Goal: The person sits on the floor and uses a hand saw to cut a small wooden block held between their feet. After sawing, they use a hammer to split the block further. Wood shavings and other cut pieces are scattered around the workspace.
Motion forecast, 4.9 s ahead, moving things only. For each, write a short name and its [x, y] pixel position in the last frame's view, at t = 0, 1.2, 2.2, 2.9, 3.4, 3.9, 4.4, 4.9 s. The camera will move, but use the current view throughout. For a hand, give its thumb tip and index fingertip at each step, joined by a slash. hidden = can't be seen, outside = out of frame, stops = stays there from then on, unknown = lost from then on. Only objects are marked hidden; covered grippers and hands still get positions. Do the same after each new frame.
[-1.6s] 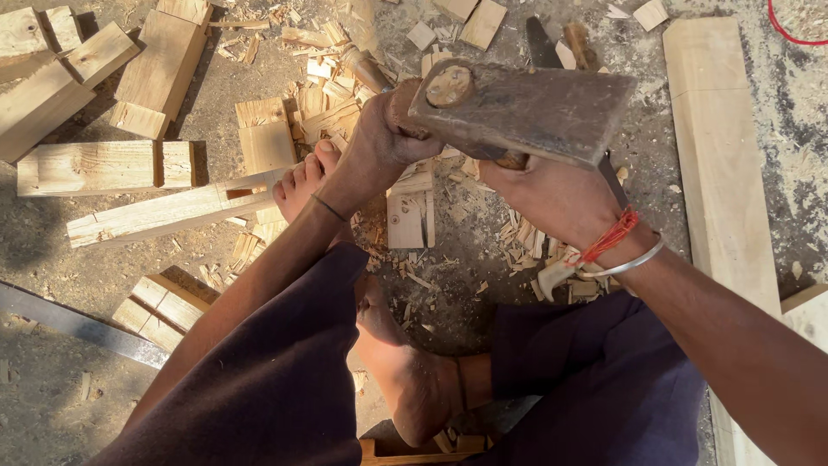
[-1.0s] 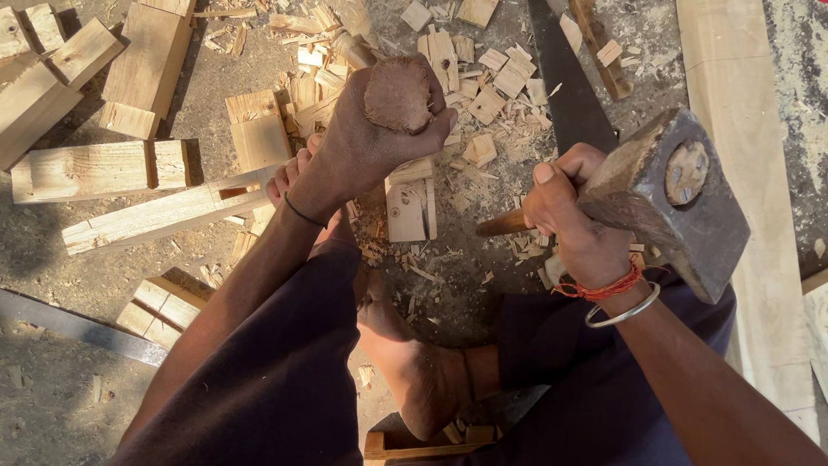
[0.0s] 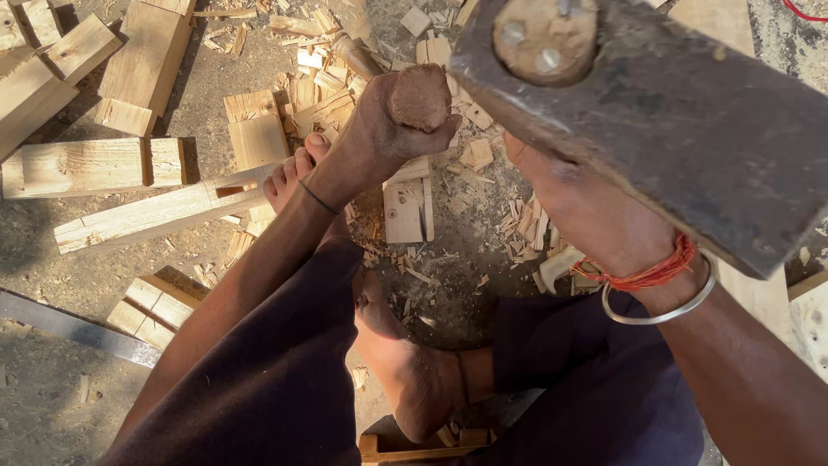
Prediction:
adze-style hammer with wooden handle: [634, 116] [479, 79] [528, 117] [681, 120] [684, 125] [641, 197] [646, 221] [665, 221]
wide chisel with worn wooden handle: [419, 101] [388, 110] [388, 121] [420, 112] [423, 97] [350, 68] [328, 141] [410, 115]
left hand: [458, 132]/[450, 114] [441, 138]/[426, 100] [436, 139]/[425, 107] [464, 137]/[448, 119] [463, 122]/[453, 104] [406, 82]/[393, 78] [396, 176]/[393, 151] [425, 147]/[417, 86]
right hand: [507, 147]/[491, 113] [477, 139]/[462, 129] [471, 139]/[470, 112] [533, 146]/[532, 114] [510, 133]/[508, 120] [524, 175]/[538, 188] [547, 178]/[560, 197] [563, 176]/[577, 201]

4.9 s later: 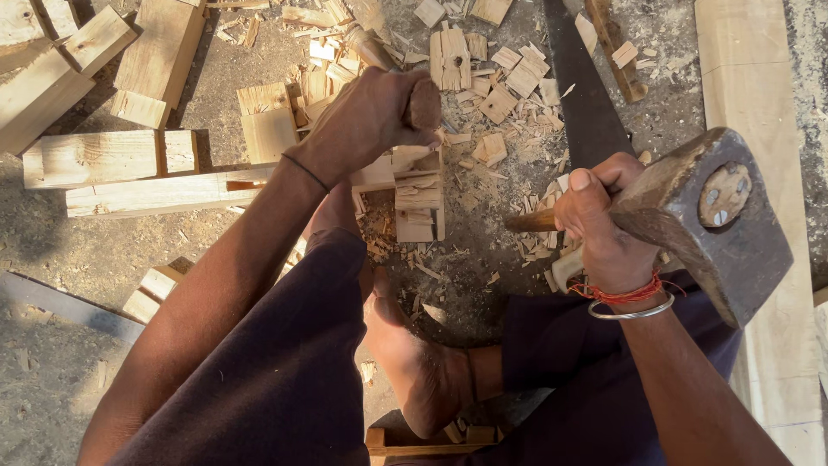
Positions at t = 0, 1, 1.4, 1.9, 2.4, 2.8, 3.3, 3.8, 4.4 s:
adze-style hammer with wooden handle: [686, 223] [707, 206] [706, 205] [706, 199] [690, 111] [631, 0] [540, 34] [512, 59] [691, 221]
wide chisel with worn wooden handle: [422, 109] [413, 65] [417, 54] [429, 53] [447, 47] [439, 64] [442, 79] [437, 105] [414, 33]
left hand: [437, 142]/[430, 78] [462, 33]/[452, 52] [462, 62]/[438, 21] [473, 66]/[451, 38] [487, 67]/[466, 22] [479, 75]/[457, 43] [490, 91]/[467, 59] [485, 104]/[467, 83] [464, 32]/outside
right hand: [579, 174]/[593, 200] [618, 163]/[625, 199] [621, 163]/[625, 197] [616, 163]/[622, 193] [700, 57]/[706, 111] [581, 73]/[620, 121] [521, 112]/[563, 143] [503, 130]/[544, 156] [584, 188]/[589, 221]

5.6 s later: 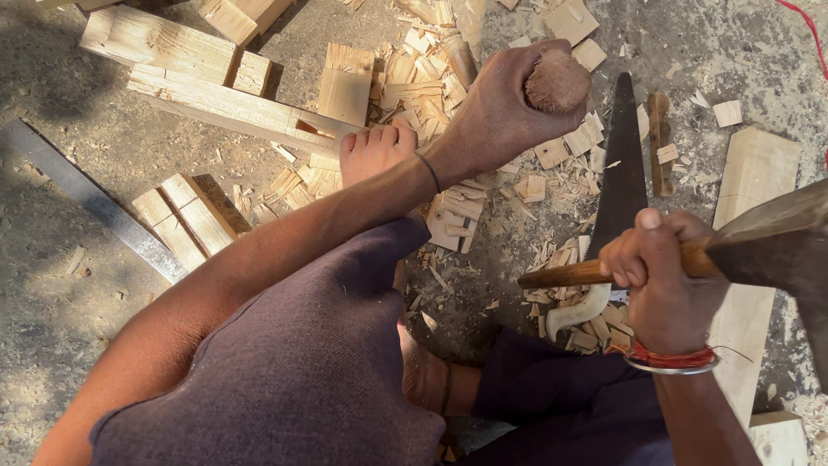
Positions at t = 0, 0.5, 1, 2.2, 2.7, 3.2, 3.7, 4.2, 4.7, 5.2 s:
adze-style hammer with wooden handle: [750, 252] [657, 101] [622, 109] [587, 129] [702, 309] [711, 324] [714, 307] [724, 305] stops
wide chisel with worn wooden handle: [554, 85] [529, 101] [511, 111] hidden [566, 136] [554, 137] [502, 56] [523, 78] [515, 84] [514, 86]
left hand: [586, 110]/[576, 63] [572, 122]/[561, 90] [563, 132]/[541, 65] [550, 145]/[538, 95] [583, 166]/[574, 130] [579, 161]/[562, 138] [557, 39]/[538, 51] [574, 93]/[549, 54] [567, 91]/[548, 92] [564, 90]/[547, 90]
right hand: [670, 215]/[662, 259] [617, 155]/[633, 192] [612, 154]/[625, 183] [562, 179]/[569, 170] [610, 246]/[611, 277] [629, 262]/[624, 291] [630, 247]/[623, 279] [640, 247]/[633, 283] stops

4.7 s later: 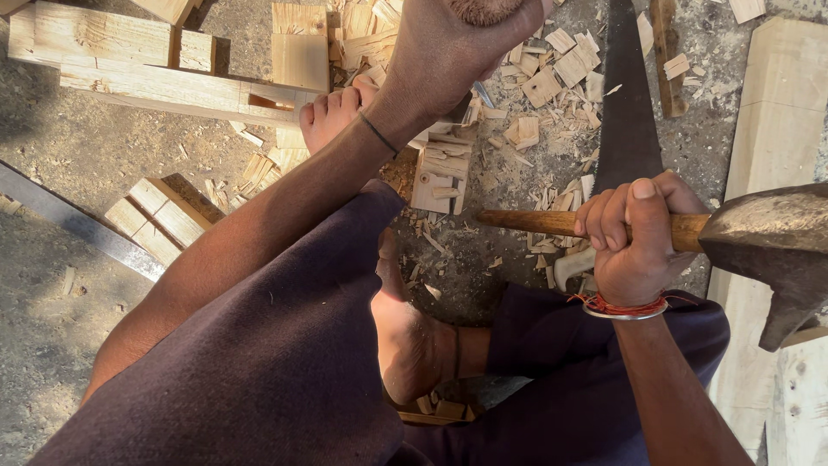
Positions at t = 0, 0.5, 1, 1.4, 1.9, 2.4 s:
adze-style hammer with wooden handle: [740, 237] [742, 237] [742, 237] [742, 237] [742, 238] [731, 139]
wide chisel with worn wooden handle: [481, 16] [482, 18] [483, 17] [505, 22] [512, 20] [508, 14]
left hand: [542, 13]/[522, 18] [539, 13]/[521, 16] [538, 16]/[521, 28] [558, 32]/[530, 2] [560, 39]/outside [550, 44]/outside
right hand: [644, 181]/[638, 228] [645, 180]/[639, 227] [646, 180]/[639, 224] [646, 180]/[640, 227] [646, 181]/[640, 224] [783, 40]/[737, 127]

